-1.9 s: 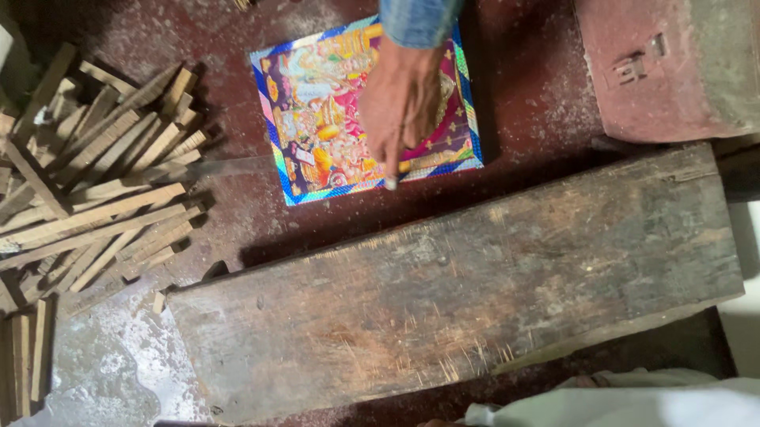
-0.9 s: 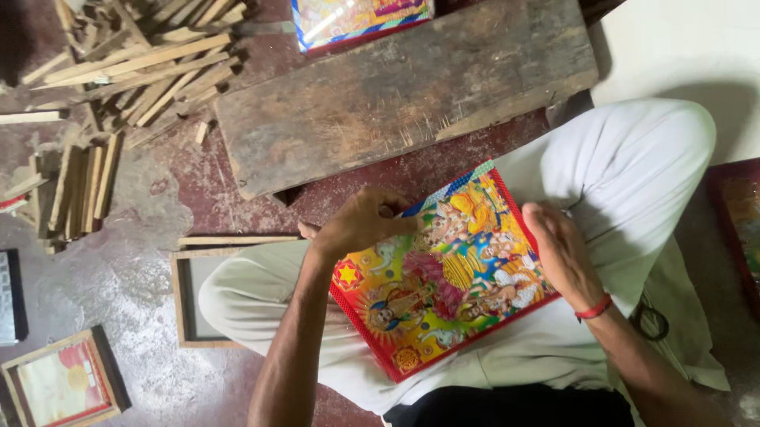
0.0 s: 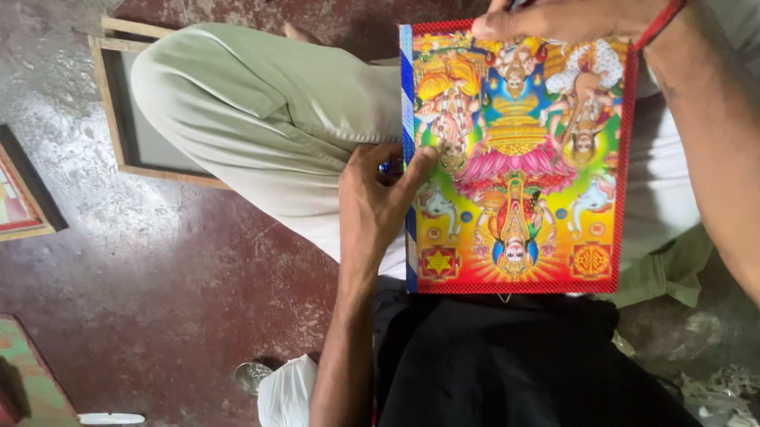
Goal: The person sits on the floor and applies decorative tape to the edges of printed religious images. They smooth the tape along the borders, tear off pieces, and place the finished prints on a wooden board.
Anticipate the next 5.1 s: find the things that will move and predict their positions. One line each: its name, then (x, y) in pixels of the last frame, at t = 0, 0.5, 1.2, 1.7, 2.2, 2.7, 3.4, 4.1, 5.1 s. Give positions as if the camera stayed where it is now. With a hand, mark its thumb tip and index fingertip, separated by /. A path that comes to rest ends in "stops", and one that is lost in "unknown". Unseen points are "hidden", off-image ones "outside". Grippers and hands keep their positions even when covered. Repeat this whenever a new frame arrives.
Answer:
red-bordered framed deity print: (514, 158) (502, 149) (485, 87) (482, 70) stops
blue and silver tape roll: (387, 168) (323, 67) outside outside outside (544, 37) (621, 33) (620, 20) outside
left hand: (432, 154)/(412, 158) (345, 59)/(338, 48) outside outside outside (502, 42)/outside (510, 53)/(529, 53) (490, 32)/(485, 40) outside
right hand: (456, 35)/(468, 32) (466, 13)/(486, 12) outside outside outside (546, 83)/(547, 67) (655, 54)/(643, 68) (596, 48)/(625, 68) outside

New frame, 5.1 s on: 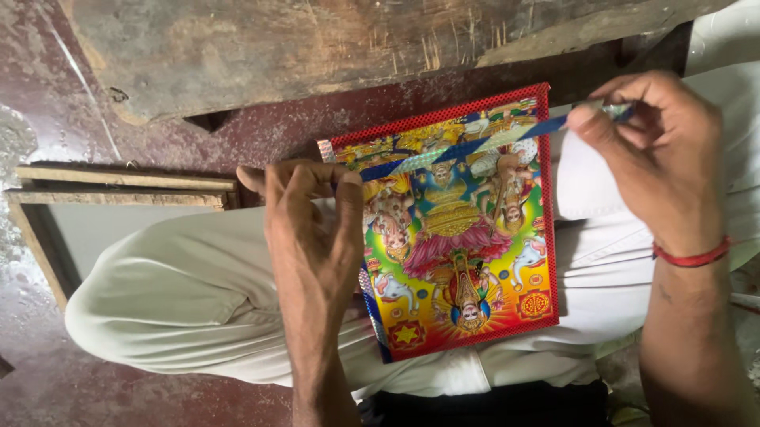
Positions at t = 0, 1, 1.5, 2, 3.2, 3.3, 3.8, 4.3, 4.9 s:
red-bordered framed deity print: (449, 225) (466, 224) (492, 250) (490, 248) (483, 259) (483, 260) (482, 258) (479, 270) (479, 268)
blue and silver tape roll: (608, 113) (655, 79) (699, 150) hidden (738, 183) (738, 184) (733, 177) (740, 189) (738, 187)
left hand: (353, 178)/(351, 186) (330, 184)/(324, 179) (331, 268)/(333, 269) (316, 287)/(320, 280) (312, 273)/(309, 282) (310, 272)/(308, 281) (312, 267)/(306, 282) (306, 266)/(301, 273) (307, 264)/(299, 265)
right hand: (575, 116)/(595, 109) (631, 103)/(664, 83) (678, 170)/(675, 159) (662, 158)/(657, 151) (686, 180)/(725, 142) (685, 180)/(726, 141) (683, 174)/(721, 136) (692, 175)/(737, 162) (704, 181)/(742, 154)

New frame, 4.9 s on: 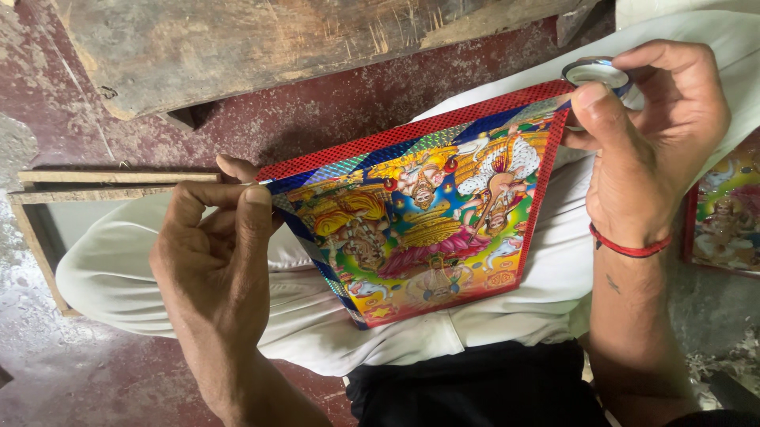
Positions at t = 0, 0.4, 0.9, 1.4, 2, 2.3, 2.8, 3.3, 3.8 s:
red-bordered framed deity print: (425, 208) (425, 209) (427, 207) (444, 207) (444, 210) (445, 210) (437, 220) (438, 229) (439, 232)
blue and silver tape roll: (598, 78) (594, 80) (587, 78) hidden hidden hidden (578, 67) (573, 75) (569, 81)
left hand: (256, 192)/(251, 197) (256, 193)/(252, 203) (254, 187)/(252, 188) (273, 178)/(268, 173) (286, 166)/(291, 146) (285, 161)/(294, 143) (313, 169)/(310, 151) (409, 144)/(383, 136) (538, 105)/(519, 84)
right hand: (591, 92)/(627, 72) (592, 90)/(625, 73) (603, 95)/(612, 82) (596, 81)/(583, 78) (567, 86)/(560, 63) (570, 77)/(558, 57) (576, 88)/(598, 66) (566, 87)/(593, 69) (558, 86)/(587, 55)

